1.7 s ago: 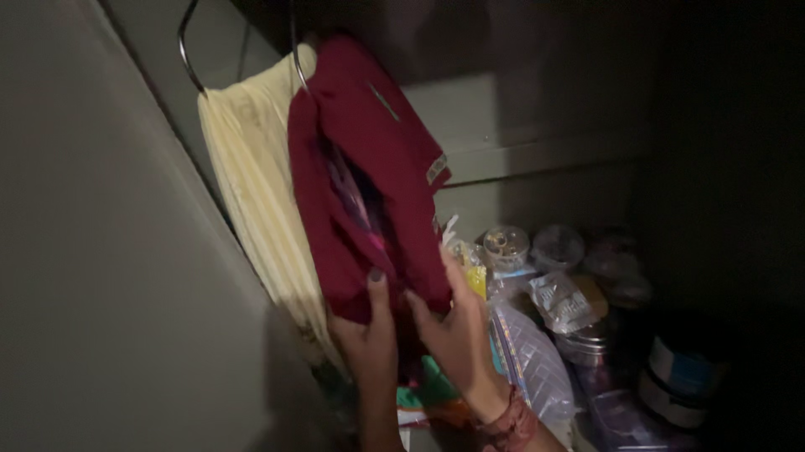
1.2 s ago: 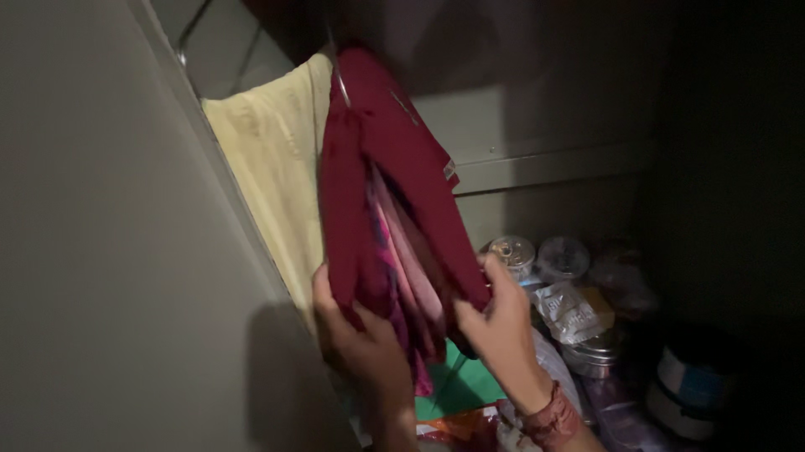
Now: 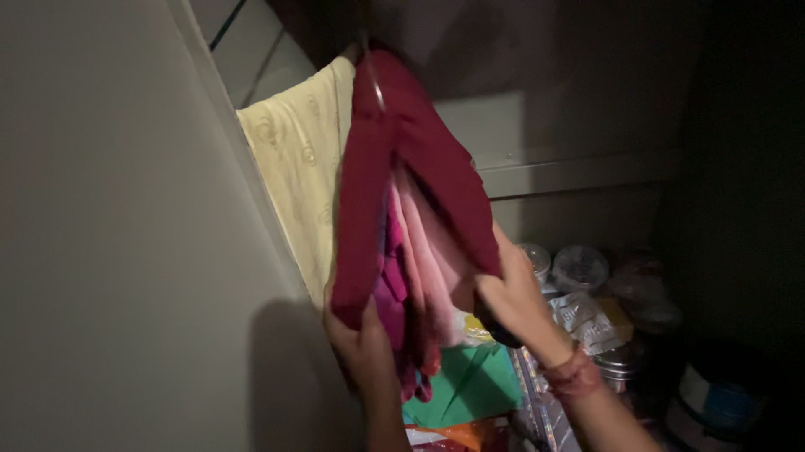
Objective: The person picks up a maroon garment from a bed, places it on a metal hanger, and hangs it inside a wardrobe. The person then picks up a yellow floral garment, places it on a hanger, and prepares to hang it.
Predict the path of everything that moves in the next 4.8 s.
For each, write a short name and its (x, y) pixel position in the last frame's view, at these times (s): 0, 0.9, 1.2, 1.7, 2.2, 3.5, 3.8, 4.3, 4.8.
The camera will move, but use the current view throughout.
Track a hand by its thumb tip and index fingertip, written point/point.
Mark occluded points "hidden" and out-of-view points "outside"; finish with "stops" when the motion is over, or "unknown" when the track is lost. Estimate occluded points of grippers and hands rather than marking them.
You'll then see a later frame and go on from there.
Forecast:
maroon garment bundle on metal hanger: (410, 201) (400, 201) (398, 207) (396, 209) (400, 213) (412, 231) (390, 230) (387, 233) (393, 228)
left hand: (371, 293)/(342, 274) (405, 313)/(379, 304) (431, 311)/(377, 290) (415, 323)/(372, 313) (411, 323)/(393, 319) (403, 334)/(387, 328) (396, 340)/(376, 329) (409, 342)/(372, 334) (344, 276)/(294, 281)
right hand: (484, 276)/(477, 211) (514, 281)/(513, 229) (502, 299)/(477, 272) (496, 328)/(490, 309) (473, 350)/(492, 307) (487, 381)/(495, 379) (466, 400)/(471, 413) (477, 409)/(477, 384) (486, 397)/(498, 407)

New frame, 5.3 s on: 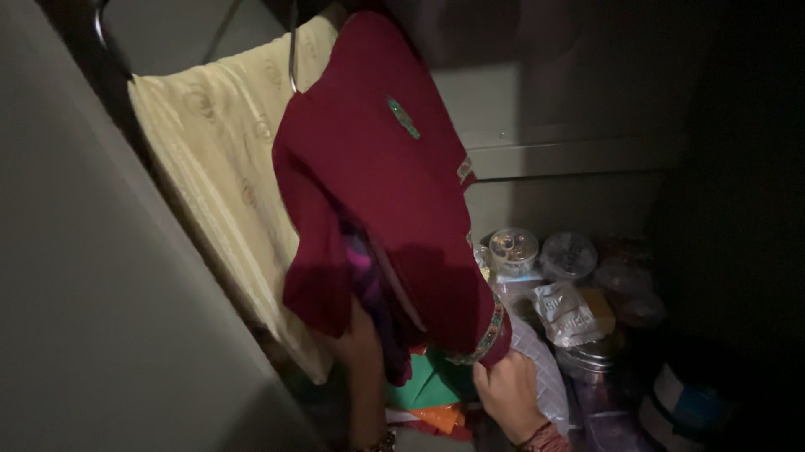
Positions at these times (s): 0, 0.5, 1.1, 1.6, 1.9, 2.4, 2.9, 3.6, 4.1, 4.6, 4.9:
maroon garment bundle on metal hanger: (384, 201) (384, 196) (371, 200) (355, 203) (353, 199) (342, 222) (380, 317) (379, 267) (383, 239) (389, 213) (362, 208)
left hand: (348, 292)/(316, 283) (376, 307)/(344, 293) (372, 309)/(337, 297) (353, 310)/(268, 286) (251, 231)/(197, 164) (147, 179)/(169, 115) (233, 51)/(252, 15) (302, 49)/(319, 33) (371, 191)/(399, 173) (368, 209)/(396, 193) (362, 215)/(391, 200)
right hand: (477, 360)/(480, 353) (471, 354)/(473, 349) (448, 361)/(461, 357) (505, 309)/(506, 279) (376, 309)/(406, 213) (447, 264)/(428, 264) (325, 78)/(288, 34) (336, 40)/(320, 26) (388, 65)/(368, 61) (429, 40)/(436, 43) (411, 79)/(419, 86)

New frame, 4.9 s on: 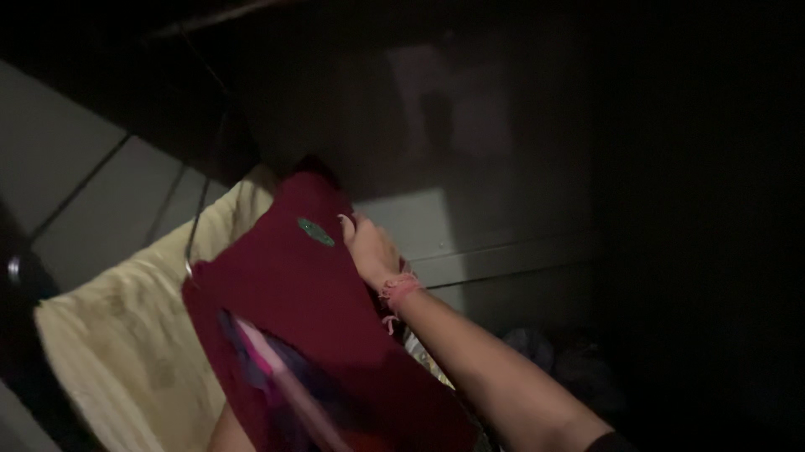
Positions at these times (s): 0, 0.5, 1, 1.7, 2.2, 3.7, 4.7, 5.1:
maroon garment bundle on metal hanger: (308, 320) (325, 323) (311, 306) (297, 308) (295, 308) (281, 312) (285, 317) (284, 322)
left hand: (306, 326)/(332, 311) (296, 328)/(325, 311) (261, 360)/(301, 339) (251, 324)/(229, 290) (242, 352)/(211, 326) (265, 358)/(172, 333) (266, 374)/(168, 359) (271, 374)/(175, 359)
right hand: (344, 219)/(354, 221) (328, 247)/(317, 220) (340, 348)/(329, 323) (343, 371)/(336, 334) (333, 404)/(348, 384) (356, 364)/(348, 375) (404, 297)/(401, 305) (413, 279)/(399, 284)

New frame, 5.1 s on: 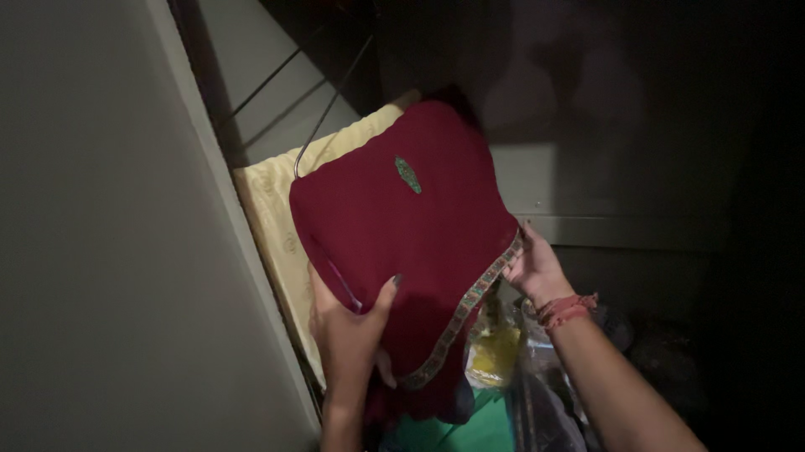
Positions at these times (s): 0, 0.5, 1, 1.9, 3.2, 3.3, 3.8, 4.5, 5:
maroon garment bundle on metal hanger: (400, 241) (402, 242) (408, 236) (411, 245) (401, 236) (398, 239) (403, 235) (398, 233) (379, 232)
left hand: (396, 282)/(317, 248) (402, 284)/(326, 249) (411, 279)/(337, 244) (421, 294)/(343, 264) (408, 308)/(350, 280) (402, 313)/(351, 281) (407, 316)/(353, 289) (420, 328)/(359, 297) (371, 358)/(342, 327)
right hand: (525, 229)/(509, 231) (497, 246)/(491, 256) (499, 265)/(501, 287) (470, 315)/(459, 316) (461, 323)/(448, 332) (463, 321)/(458, 331) (460, 345)/(452, 360) (486, 299)/(481, 303) (462, 324)/(459, 313)

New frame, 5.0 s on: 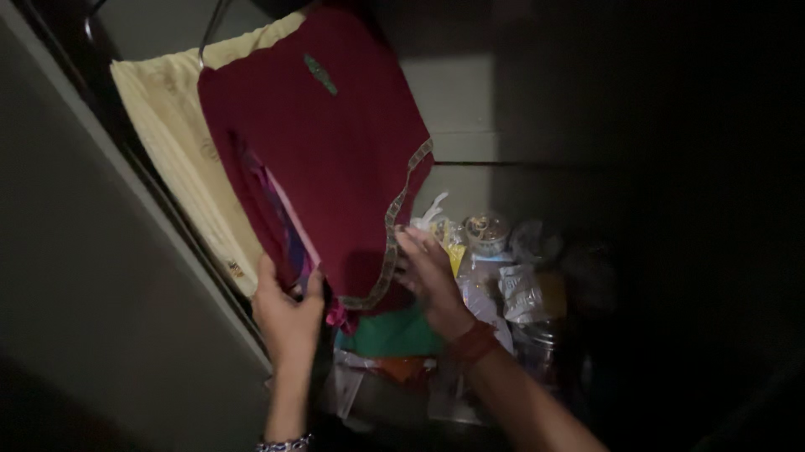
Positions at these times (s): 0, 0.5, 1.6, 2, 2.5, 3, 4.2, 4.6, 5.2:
maroon garment bundle on metal hanger: (321, 157) (368, 191) (368, 191) (368, 191) (368, 191) (368, 191) hidden hidden hidden
left hand: (315, 271)/(285, 245) (343, 306)/(330, 281) outside outside outside unknown
right hand: (404, 240)/(404, 233) (392, 317)/(399, 284) outside outside outside outside unknown

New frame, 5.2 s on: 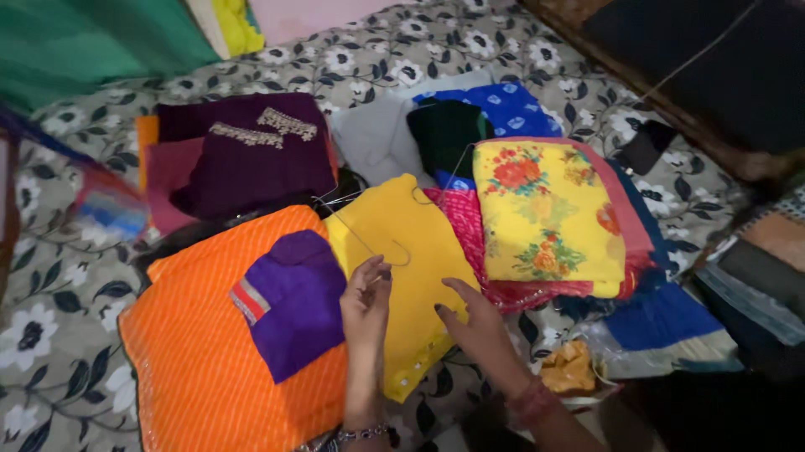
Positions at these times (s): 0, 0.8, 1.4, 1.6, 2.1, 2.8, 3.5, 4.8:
yellow floral garment on metal hanger: (548, 213) (548, 213) (548, 213) (548, 213) (555, 220) (582, 199) (657, 224) outside
left hand: (384, 279)/(381, 259) (417, 260)/(408, 246) (438, 281)/(417, 262) (437, 281)/(417, 263) (433, 279)/(414, 262) (437, 280)/(419, 261) (601, 286)/(577, 228) outside
right hand: (441, 309)/(448, 281) (449, 276)/(457, 257) (454, 266)/(457, 251) (450, 265)/(450, 257) (455, 251)/(451, 250) (572, 173)/(556, 176) outside/(778, 137) outside

